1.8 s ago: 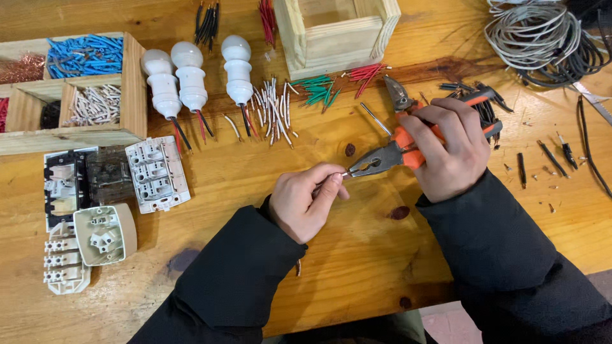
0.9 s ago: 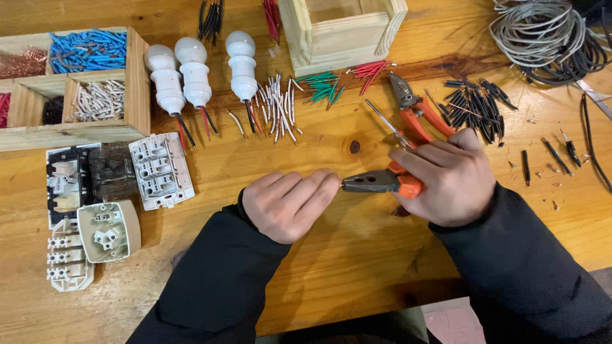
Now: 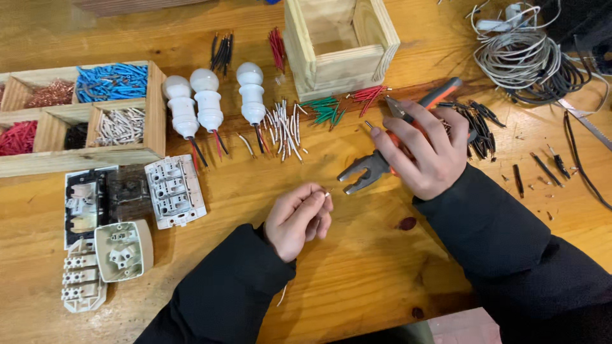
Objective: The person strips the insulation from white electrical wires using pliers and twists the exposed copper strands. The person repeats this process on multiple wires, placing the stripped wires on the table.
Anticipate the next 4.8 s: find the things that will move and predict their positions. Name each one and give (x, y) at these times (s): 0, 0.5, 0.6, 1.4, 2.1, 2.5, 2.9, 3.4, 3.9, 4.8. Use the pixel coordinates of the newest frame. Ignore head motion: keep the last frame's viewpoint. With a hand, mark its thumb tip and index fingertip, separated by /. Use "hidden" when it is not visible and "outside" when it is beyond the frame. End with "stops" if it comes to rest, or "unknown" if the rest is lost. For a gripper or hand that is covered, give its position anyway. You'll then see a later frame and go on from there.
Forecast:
orange-and-grey combination pliers: (390, 155) (390, 164) (390, 164) (387, 169) (388, 179) (396, 164) (373, 135) (367, 147) stops
white wire with black taped splice: (323, 197) (330, 204) (330, 204) (327, 195) (324, 191) (320, 190) (316, 192) (318, 195) (318, 200) (312, 189)
left hand: (320, 193)/(331, 208) (328, 201)/(337, 214) (329, 201)/(338, 215) (324, 191)/(334, 203) (322, 194)/(325, 191) (316, 191)/(324, 198) (313, 189)/(321, 208) (315, 192)/(321, 210) (317, 193)/(323, 211) (310, 187)/(324, 197)
right hand: (389, 137)/(373, 132) (390, 145)/(374, 146) (389, 146)/(374, 147) (381, 170)/(375, 147) (383, 197)/(382, 175) (378, 185)/(368, 166) (377, 98)/(361, 100) (366, 115)/(352, 114) (367, 118)/(356, 124) (365, 110)/(356, 114)

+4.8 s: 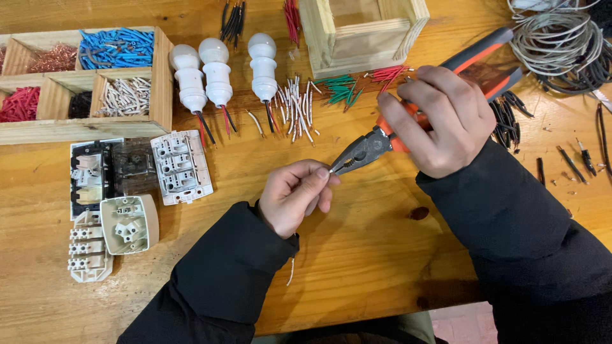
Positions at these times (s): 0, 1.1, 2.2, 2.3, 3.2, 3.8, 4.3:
orange-and-grey combination pliers: (392, 134) (410, 152) (394, 129) (395, 128) (388, 136) (398, 122) (403, 132)
white wire with black taped splice: (326, 174) (329, 170) (329, 176) (328, 175) (320, 166) (330, 178) (338, 187)
left hand: (325, 172)/(338, 182) (324, 172)/(331, 171) (325, 174)/(333, 193) (326, 173)/(333, 191) (317, 170)/(321, 170) (326, 174)/(332, 197) (334, 185)/(338, 205)
right hand: (394, 91)/(383, 95) (422, 151)/(382, 137) (397, 93)/(378, 94) (399, 93)/(381, 96) (394, 121)/(378, 112) (415, 82)/(394, 77) (413, 84)/(405, 80)

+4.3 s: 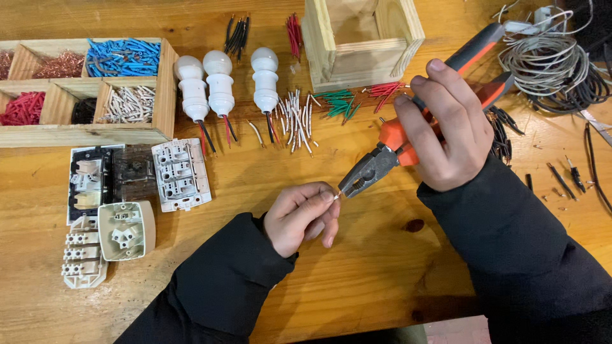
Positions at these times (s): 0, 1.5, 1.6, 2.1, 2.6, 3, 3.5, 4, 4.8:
orange-and-grey combination pliers: (398, 146) (390, 144) (387, 144) (395, 167) (390, 143) (393, 133) (389, 149) (394, 149) (396, 165)
white wire with black taped splice: (335, 198) (325, 180) (321, 177) (326, 180) (316, 174) (323, 184) (330, 193) (331, 189) (331, 183)
left hand: (331, 195)/(334, 216) (322, 184)/(327, 184) (317, 181)/(322, 180) (322, 185)/(321, 179) (312, 175)/(323, 188) (319, 181)/(325, 202) (326, 189)/(327, 214) (327, 184)/(332, 208) (327, 188)/(329, 182)
right hand: (408, 101)/(400, 97) (384, 108)/(395, 114) (380, 114)/(390, 114) (414, 167)/(393, 163) (398, 147)/(374, 116) (411, 94)/(394, 89) (400, 108)/(388, 105) (399, 106)/(395, 110) (407, 164)/(388, 160)

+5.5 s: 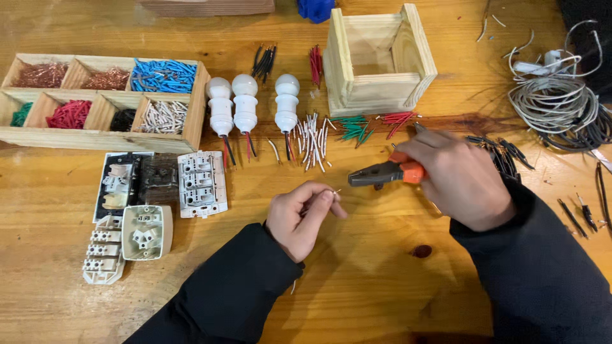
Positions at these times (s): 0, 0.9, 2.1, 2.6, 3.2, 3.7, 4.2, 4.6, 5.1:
orange-and-grey combination pliers: (406, 169) (394, 161) (413, 195) (396, 164) (402, 162) (405, 173) (429, 173) (539, 158) (582, 224)
white wire with black taped splice: (333, 193) (331, 192) (342, 195) (330, 189) (340, 195) (340, 198) (340, 196) (322, 236) (366, 229)
left hand: (330, 195)/(337, 201) (328, 192)/(335, 208) (337, 201)/(337, 194) (325, 188)/(337, 203) (337, 194)/(343, 207) (334, 202)/(338, 197) (335, 201)/(341, 199) (325, 188)/(330, 178) (352, 220)/(357, 189)
right hand: (414, 170)/(397, 160) (397, 137)/(392, 128) (423, 204)/(419, 204) (404, 154)/(386, 135) (413, 128)/(400, 128) (409, 147)/(406, 147) (439, 176)/(429, 157) (508, 162)/(528, 140) (568, 237)/(583, 203)

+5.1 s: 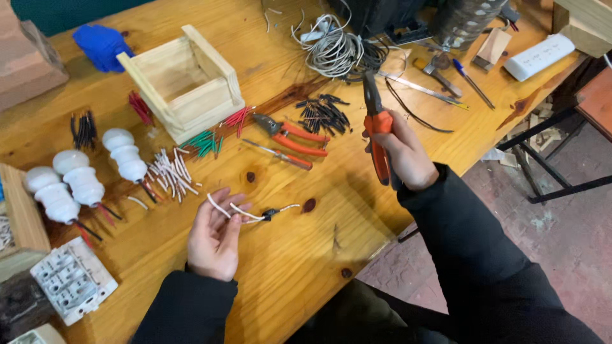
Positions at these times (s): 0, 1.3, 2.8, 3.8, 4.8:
orange-and-grey combination pliers: (378, 124) (267, 205) (283, 213) (269, 221) (278, 225)
white wire with black taped splice: (252, 217) (245, 269) (252, 305) (242, 287) (253, 322)
left hand: (237, 217)/(224, 191) (237, 222)/(249, 215) (248, 247)/(266, 239) (230, 222)/(241, 222) (274, 262)/(288, 271)
right hand: (375, 137)/(372, 110) (265, 209)/(244, 190) (266, 200)/(267, 196) (275, 238)/(254, 207) (268, 217)/(252, 208)

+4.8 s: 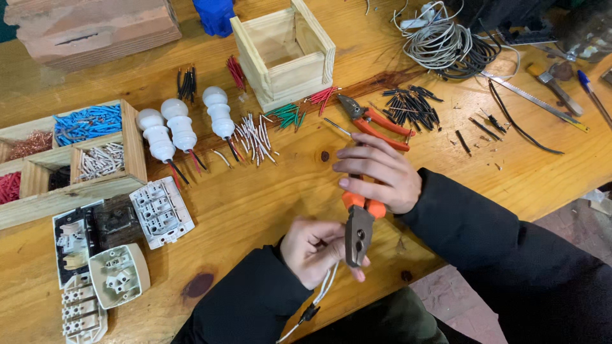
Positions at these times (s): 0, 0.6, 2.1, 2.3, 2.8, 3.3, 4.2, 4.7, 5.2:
orange-and-grey combination pliers: (363, 206) (370, 182) (473, 139) (471, 140) (488, 133) (460, 150) (475, 143) stops
white wire with black taped splice: (320, 294) (311, 255) (314, 221) (316, 220) (315, 217) (310, 217) (312, 223) (312, 226) (313, 230)
left hand: (353, 243)/(360, 256) (337, 206)/(337, 202) (312, 195)/(312, 169) (312, 193)/(314, 169) (305, 190)/(313, 181) (295, 190)/(306, 182) (304, 188)/(315, 186) (307, 190)/(318, 189) (309, 189)/(318, 182)
right hand: (353, 197)/(340, 183) (353, 186)/(351, 166) (467, 145)/(455, 136) (488, 145)/(458, 130) (469, 139)/(503, 113) (447, 165)/(473, 140) (399, 142)/(392, 125) (403, 146)/(407, 134) (430, 159)/(430, 153)

